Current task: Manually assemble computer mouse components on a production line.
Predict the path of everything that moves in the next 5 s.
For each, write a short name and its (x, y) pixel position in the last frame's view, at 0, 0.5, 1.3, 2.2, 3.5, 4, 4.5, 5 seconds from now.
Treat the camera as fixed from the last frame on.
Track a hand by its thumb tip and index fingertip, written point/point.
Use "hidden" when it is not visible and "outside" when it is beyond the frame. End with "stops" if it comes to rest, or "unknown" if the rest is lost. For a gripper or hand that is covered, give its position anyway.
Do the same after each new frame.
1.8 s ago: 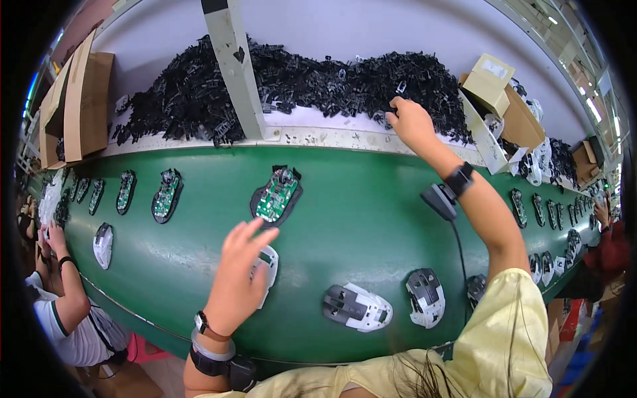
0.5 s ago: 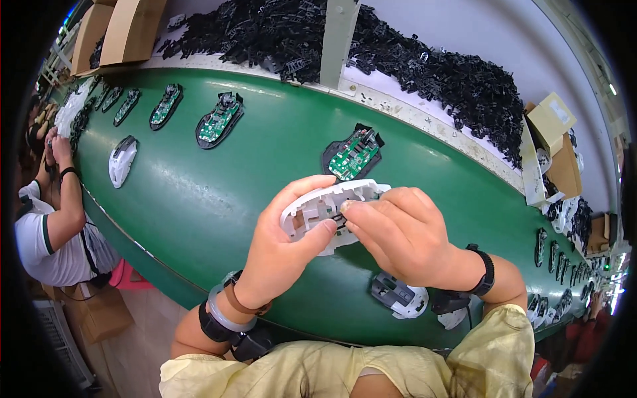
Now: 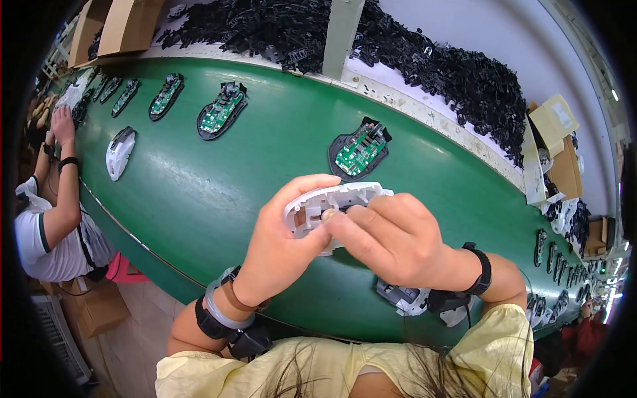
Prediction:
white and black mouse shell: (333, 212) (335, 223) (326, 234) (297, 226) (304, 214) (294, 218) (274, 210) (276, 189)
black plastic inner bracket: (332, 213) (335, 219) (325, 224) (296, 215) (300, 212) (295, 217) (285, 202) (276, 187)
left hand: (332, 224)/(333, 180) (325, 235)/(329, 189) (316, 240)/(322, 199) (290, 229)/(297, 187) (289, 221)/(296, 176) (292, 226)/(299, 181) (296, 258)/(299, 177) (278, 225)/(303, 173)
right hand: (352, 230)/(333, 211) (416, 66)/(417, 44) (380, 56)/(373, 42) (298, 60)/(309, 48) (323, 224)/(307, 179) (319, 221)/(291, 195) (299, 250)/(279, 228) (479, 123)/(473, 99)

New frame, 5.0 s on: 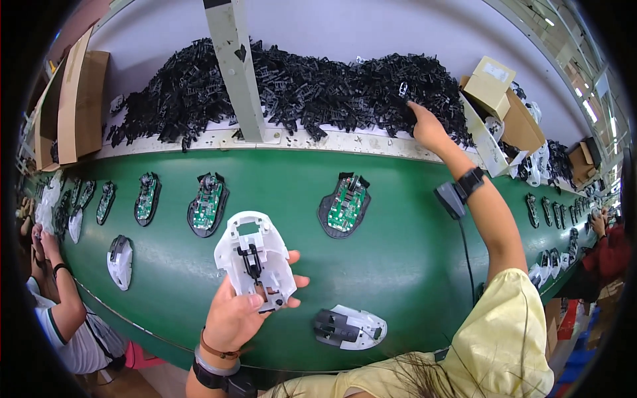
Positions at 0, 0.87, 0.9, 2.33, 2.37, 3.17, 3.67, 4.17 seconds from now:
white and black mouse shell: (255, 261) (287, 278) (287, 278) (295, 282) (294, 283) (272, 281) (271, 272) (253, 275)
black side button piece: hidden hidden hidden hidden hidden hidden (305, 156) (268, 262)
left hand: (262, 295)/(271, 243) (294, 303)/(269, 253) (295, 303)/(270, 253) (303, 307)/(281, 259) (304, 308)/(282, 260) (280, 290)/(268, 261) (276, 284)/(267, 254) (288, 293)/(260, 248)
right hand: (421, 124)/(408, 103) (441, 111)/(433, 96) (441, 112)/(432, 97) (386, 113)/(384, 95) (362, 118)/(360, 102) (343, 105)/(332, 96) (319, 160)/(306, 147) (286, 266)/(264, 244)

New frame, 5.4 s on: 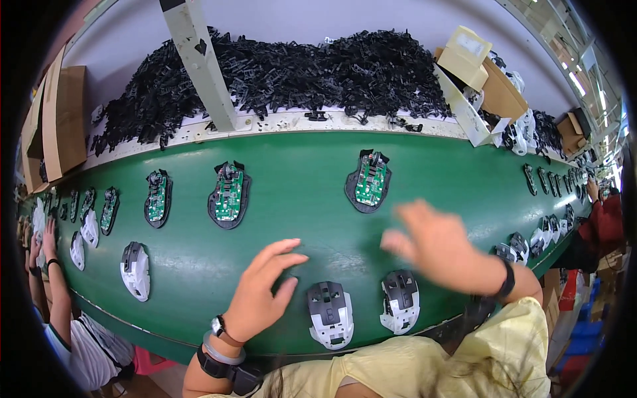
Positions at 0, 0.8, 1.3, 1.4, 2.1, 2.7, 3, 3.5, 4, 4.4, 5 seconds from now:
white and black mouse shell: (135, 271) (133, 256) (252, 252) (250, 250) (250, 258) (256, 267) (260, 265) (253, 257) (245, 251) (261, 262) (245, 256)
black plastic inner bracket: hidden (392, 155) (261, 248) (259, 247) (257, 251) (260, 259) (262, 262) (250, 265) hidden hidden hidden
left hand: (296, 282)/(307, 260) (141, 271)/(126, 246) (257, 260)/(253, 214) (262, 264)/(249, 214) (254, 265)/(245, 229) (266, 273)/(263, 241) (257, 272)/(258, 229) (254, 278)/(255, 228) (255, 265)/(231, 233) (259, 271)/(239, 250) (251, 263)/(213, 227)
right hand: (397, 231)/(407, 205) (397, 152)/(400, 145) (283, 251)/(281, 240) (281, 251)/(278, 239) (284, 260)/(257, 220) (282, 284)/(256, 285) (302, 173)/(286, 156) (303, 88)/(295, 79) (294, 96)/(279, 94) (268, 110)/(270, 102) (298, 208)/(253, 185)

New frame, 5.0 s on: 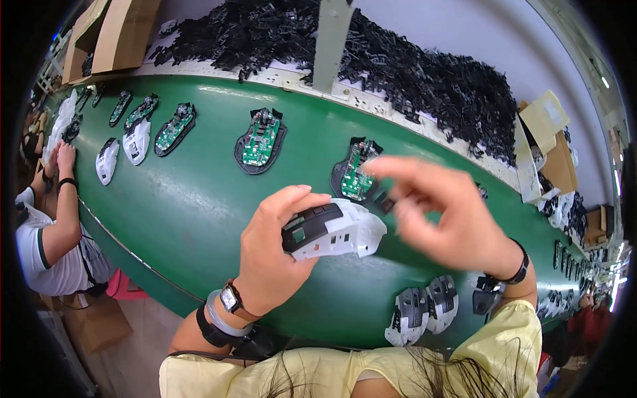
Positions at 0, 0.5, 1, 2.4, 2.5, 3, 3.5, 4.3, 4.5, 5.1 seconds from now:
white and black mouse shell: (333, 230) (318, 217) (319, 219) (311, 219) (308, 219) (298, 209) (295, 211) (357, 280) (376, 327) (388, 334)
black side button piece: (381, 199) (365, 217) (328, 237) (332, 241) (331, 241) (328, 223) (311, 223) hidden hidden hidden
left hand: (322, 236)/(308, 187) (313, 225)/(301, 185) (313, 226)/(307, 206) (311, 226)/(308, 205) (309, 224)/(306, 203) (299, 219)/(297, 197) (298, 221)/(291, 200) (333, 297)/(347, 218) (357, 313)/(401, 281) (153, 152)/(138, 130)
right hand: (404, 201)/(373, 162) (364, 232)/(361, 215) (329, 245)/(347, 203) (332, 248)/(318, 195) (336, 239)/(325, 181) (340, 239)/(338, 221) (325, 221)/(337, 184) (343, 312)/(362, 239) (400, 308)/(407, 267) (441, 135)/(448, 126)

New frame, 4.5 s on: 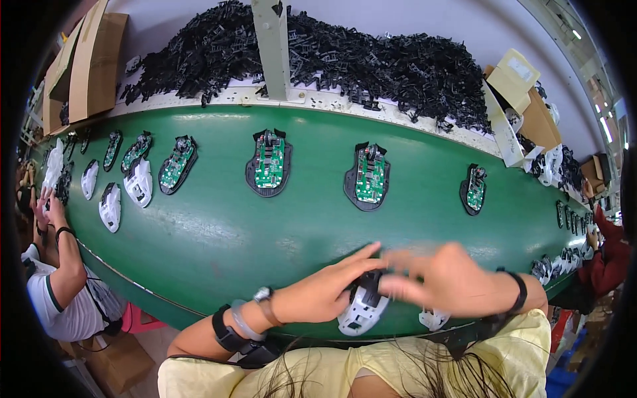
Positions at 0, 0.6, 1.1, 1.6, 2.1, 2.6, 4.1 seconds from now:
white and black mouse shell: (138, 183) (141, 183) (242, 212) (273, 213) (263, 222) (263, 223) (236, 217)
black plastic inner bracket: hidden (411, 112) (309, 178) (294, 216) (292, 220) (289, 223) hidden
left hand: (352, 295)/(384, 260) (150, 190)/(132, 174) (221, 218)/(237, 176) (283, 230)/(283, 189) (290, 234)/(285, 199) (284, 233)/(281, 200) (257, 231)/(243, 184)
right hand: (385, 284)/(386, 247) (406, 120)/(412, 110) (349, 189)/(337, 177) (319, 218)/(311, 204) (316, 226)/(316, 217) (321, 233)/(301, 185) (378, 122)/(361, 111)

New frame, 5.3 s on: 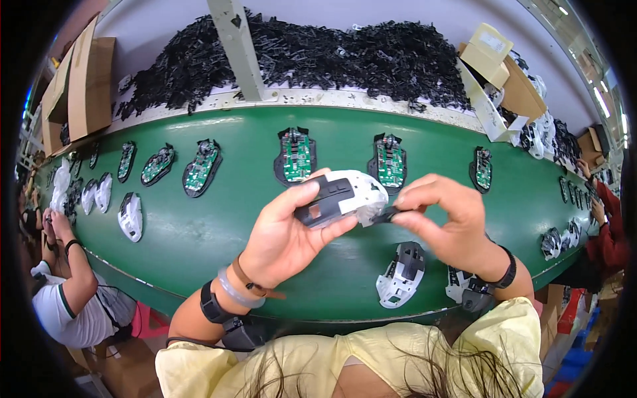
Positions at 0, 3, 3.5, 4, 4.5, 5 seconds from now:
bunch of white mouse shells: hidden hidden hidden hidden (420, 253) (486, 305)
right hand: (400, 216)/(402, 201) (412, 262)/(417, 261) (416, 267)/(427, 266) (417, 273)/(420, 272) (421, 254)/(424, 251) (487, 300)/(498, 294)

